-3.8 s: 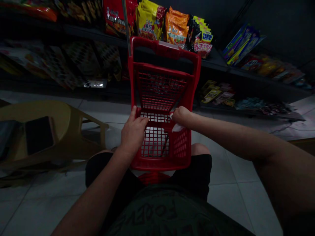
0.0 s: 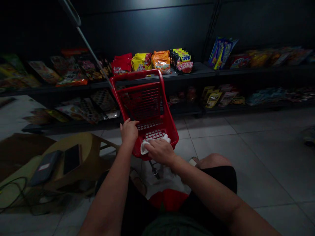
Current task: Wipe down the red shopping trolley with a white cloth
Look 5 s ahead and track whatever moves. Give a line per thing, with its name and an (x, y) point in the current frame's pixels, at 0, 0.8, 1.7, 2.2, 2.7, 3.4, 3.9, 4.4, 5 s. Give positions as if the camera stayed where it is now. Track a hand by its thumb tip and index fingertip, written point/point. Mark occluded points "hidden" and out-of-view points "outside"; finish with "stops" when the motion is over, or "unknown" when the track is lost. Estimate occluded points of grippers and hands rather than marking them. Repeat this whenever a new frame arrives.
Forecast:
red shopping trolley: (145, 115) (143, 110) (142, 113) (135, 121) (137, 114) (143, 110) (143, 109) (142, 108) (141, 108)
white cloth: (153, 144) (169, 122) (179, 139) (179, 140) (160, 158) (172, 144) (172, 145) (167, 150) (168, 148)
left hand: (134, 126)/(139, 122) (154, 124)/(157, 121) (175, 130)/(172, 132) (165, 152)/(167, 143) (169, 131)/(170, 130) (169, 132)/(169, 130) (171, 128)/(170, 128) (171, 125)/(170, 125) (170, 124)/(169, 124)
right hand: (150, 151)/(148, 147) (171, 131)/(167, 129) (191, 121)/(188, 119) (186, 127)/(187, 125) (169, 141)/(169, 138) (174, 132)/(171, 129) (174, 133)/(171, 129) (169, 137)/(167, 132) (168, 141)/(167, 136)

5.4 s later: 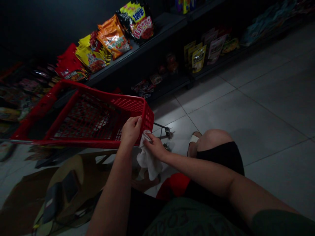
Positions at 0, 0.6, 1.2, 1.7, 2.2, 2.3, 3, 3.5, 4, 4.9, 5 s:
white cloth: (149, 157) (153, 144) (149, 155) (154, 151) (151, 152) (150, 153) (154, 150) (154, 153) (153, 155) (152, 153) (151, 157)
right hand: (145, 140)/(142, 133) (149, 135)/(145, 129) (146, 144)/(143, 139) (150, 138)/(146, 134) (149, 141)/(146, 134) (150, 141)/(146, 136) (150, 137)/(146, 131) (153, 138)/(149, 135) (151, 140)/(147, 137) stops

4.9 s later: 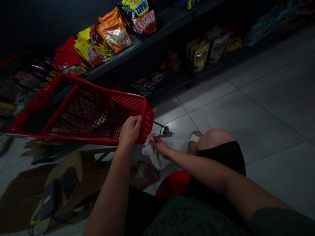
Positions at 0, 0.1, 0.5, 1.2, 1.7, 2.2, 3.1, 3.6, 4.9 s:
white cloth: (153, 151) (152, 155) (156, 150) (156, 147) (157, 146) (158, 145) (155, 135) (158, 139) (159, 140)
left hand: (141, 118)/(143, 117) (141, 119)/(143, 117) (141, 120)/(143, 119) (141, 124)/(143, 122) (141, 124)/(142, 122) (141, 125)/(142, 122) (141, 126)/(142, 124) stops
right hand: (151, 141)/(148, 139) (153, 140)/(150, 137) (155, 137)/(152, 133) (155, 134)/(152, 132) (156, 134)/(152, 131) (153, 132)/(150, 132) (151, 126)/(149, 128) (153, 127)/(152, 129) (157, 130)/(155, 131)

